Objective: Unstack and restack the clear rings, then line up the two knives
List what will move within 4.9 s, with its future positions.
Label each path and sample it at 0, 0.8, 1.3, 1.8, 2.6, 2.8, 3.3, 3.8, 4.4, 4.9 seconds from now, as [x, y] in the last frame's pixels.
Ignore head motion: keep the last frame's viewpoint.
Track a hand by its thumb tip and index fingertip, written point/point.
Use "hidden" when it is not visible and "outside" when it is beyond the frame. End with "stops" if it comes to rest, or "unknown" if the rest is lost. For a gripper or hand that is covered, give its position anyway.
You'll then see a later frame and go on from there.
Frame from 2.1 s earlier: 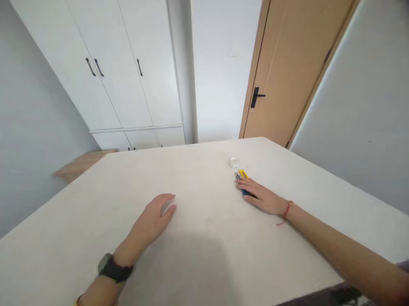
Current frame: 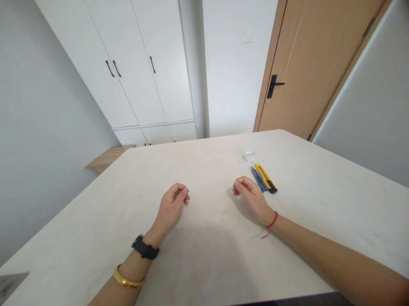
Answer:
clear ring: [250, 155] [250, 155] [250, 155] [250, 155] [250, 155] [250, 155] [250, 155] [250, 155] [250, 154] [223, 159]
clear ring: [250, 156] [250, 156] [250, 156] [250, 156] [250, 156] [250, 156] [250, 156] [250, 156] [249, 156] [223, 160]
clear ring: [249, 158] [249, 158] [249, 158] [249, 158] [249, 158] [249, 158] [249, 158] [249, 158] [248, 157] [222, 162]

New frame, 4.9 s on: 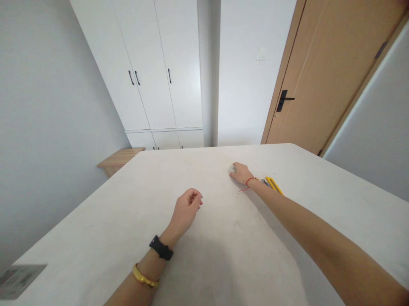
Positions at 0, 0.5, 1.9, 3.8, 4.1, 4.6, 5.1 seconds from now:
yellow utility knife: [273, 184] [273, 184] [180, 191] [182, 211] stops
blue utility knife: [265, 183] [265, 183] [173, 193] [165, 212] stops
clear ring: [233, 168] [180, 176] [181, 177] [181, 177] [180, 177] [181, 176] [216, 183]
clear ring: [233, 170] [180, 178] [181, 179] [181, 179] [180, 179] [181, 178] [211, 186]
clear ring: [232, 172] [180, 179] [181, 182] [181, 182] [181, 182] [182, 179] [209, 188]
left hand: [201, 194]/[201, 200] [178, 186]/[177, 185] [162, 193]/[165, 192] [174, 182]/[174, 180] [181, 181]/[178, 174] [183, 180]/[181, 172] [211, 195]/[215, 176]
right hand: [231, 173]/[232, 167] [175, 183]/[180, 170] [158, 208]/[173, 191] outside [239, 170]/[242, 172] [241, 175]/[243, 176] [240, 177]/[241, 178]

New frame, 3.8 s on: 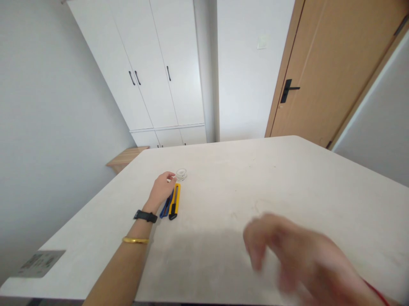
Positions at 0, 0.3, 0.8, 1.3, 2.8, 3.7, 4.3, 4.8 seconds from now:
yellow utility knife: [175, 201] [175, 201] [175, 201] [175, 201] [208, 200] stops
blue utility knife: [167, 206] [167, 206] [167, 206] [167, 206] [203, 188] stops
clear ring: [181, 173] [181, 173] [182, 172] [214, 177] [234, 198] [234, 198] [234, 197] [245, 179]
clear ring: [181, 175] [181, 174] [182, 173] [210, 180] [226, 197] stops
clear ring: [181, 178] [181, 177] [182, 175] [207, 182] [219, 188] stops
left hand: [174, 177]/[175, 176] [181, 177]/[178, 169] [184, 176]/[182, 168] [209, 189]/[213, 171] [199, 194]/[205, 187] [195, 182]/[194, 185] stops
right hand: [284, 294]/[270, 288] [236, 164]/[240, 166] [239, 169]/[241, 170] [238, 171]/[239, 171] [233, 180]/[230, 175] [238, 189]/[235, 183] [234, 205]/[231, 192] [244, 184]/[241, 175]

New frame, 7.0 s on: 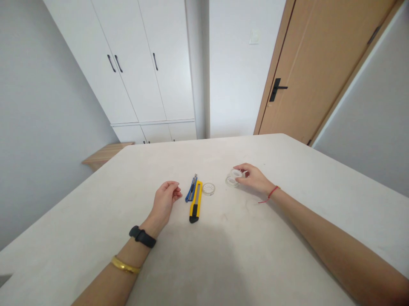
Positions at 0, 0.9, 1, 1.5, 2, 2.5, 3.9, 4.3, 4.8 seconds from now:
clear ring: [208, 189] [208, 189] [208, 189] [208, 189] [209, 188] [232, 175] stops
right hand: [236, 178]/[233, 169] [235, 185]/[228, 175] [235, 186]/[228, 175] [231, 185]/[228, 168] [206, 195]/[205, 183] [229, 180]/[226, 169] [232, 184]/[227, 169] [231, 178]/[230, 165] [197, 233]/[189, 208]

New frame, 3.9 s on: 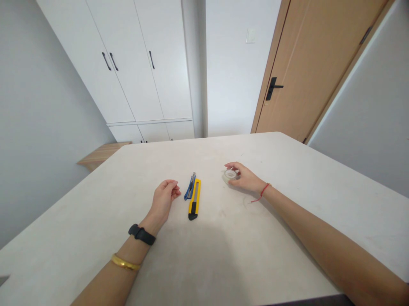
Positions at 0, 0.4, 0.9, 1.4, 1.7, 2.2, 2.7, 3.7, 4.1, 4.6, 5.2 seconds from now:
yellow utility knife: [195, 200] [195, 200] [199, 195] [229, 201] [229, 200] [225, 207] [231, 208] [249, 209] stops
blue utility knife: [190, 187] [190, 187] [190, 187] [190, 187] [203, 192] [215, 210] [224, 212] [239, 210] stops
clear ring: [229, 178] [229, 178] [229, 178] [229, 178] [229, 178] [229, 178] [229, 178] [229, 178] [229, 178] [230, 179] [242, 162]
clear ring: [230, 176] [230, 176] [230, 176] [230, 176] [230, 176] [230, 176] [230, 176] [230, 176] [230, 176] [231, 176] [242, 160]
clear ring: [231, 173] [231, 174] [231, 174] [231, 174] [231, 174] [231, 174] [231, 174] [231, 174] [231, 174] [231, 174] [243, 159]
left hand: [179, 182]/[176, 184] [178, 182]/[177, 184] [178, 182]/[176, 183] [199, 197]/[202, 191] [208, 215]/[212, 197] [216, 230]/[227, 217] [226, 232]/[229, 215] [235, 211]/[233, 197] [177, 176]/[176, 180] [175, 179]/[175, 183] [176, 180]/[175, 184]
right hand: [230, 182]/[225, 167] [229, 175]/[228, 163] [196, 230]/[188, 206] [233, 227]/[219, 210] [235, 227]/[220, 209] [231, 233]/[218, 204] [235, 238]/[222, 210] [253, 209]/[248, 187] [235, 180]/[234, 167] [232, 184]/[230, 169] [242, 166]/[243, 157]

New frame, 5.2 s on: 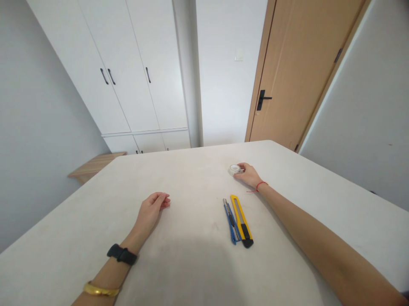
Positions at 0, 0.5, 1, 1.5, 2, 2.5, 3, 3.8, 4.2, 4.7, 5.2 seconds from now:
yellow utility knife: [242, 221] [242, 221] [242, 221] [240, 204] [247, 180] [247, 178] [250, 184] [251, 188] stops
blue utility knife: [231, 222] [231, 222] [231, 222] [235, 212] [246, 190] stops
left hand: [168, 193]/[168, 197] [169, 193]/[168, 198] [169, 194]/[169, 197] [168, 194]/[168, 198] [168, 194]/[168, 198] [169, 195]/[168, 198] [168, 194]/[169, 197] [175, 197]/[172, 202] [184, 192]/[181, 199] [181, 199]/[177, 207] [182, 202]/[175, 212]
right hand: [235, 175]/[236, 167] [238, 171]/[241, 163] [235, 198]/[231, 185] [240, 237]/[228, 220] [248, 200]/[239, 190] [246, 197]/[238, 182] [247, 180]/[243, 171] [220, 185]/[225, 194] [217, 187]/[223, 196] [216, 189]/[221, 198] [215, 191]/[221, 199]

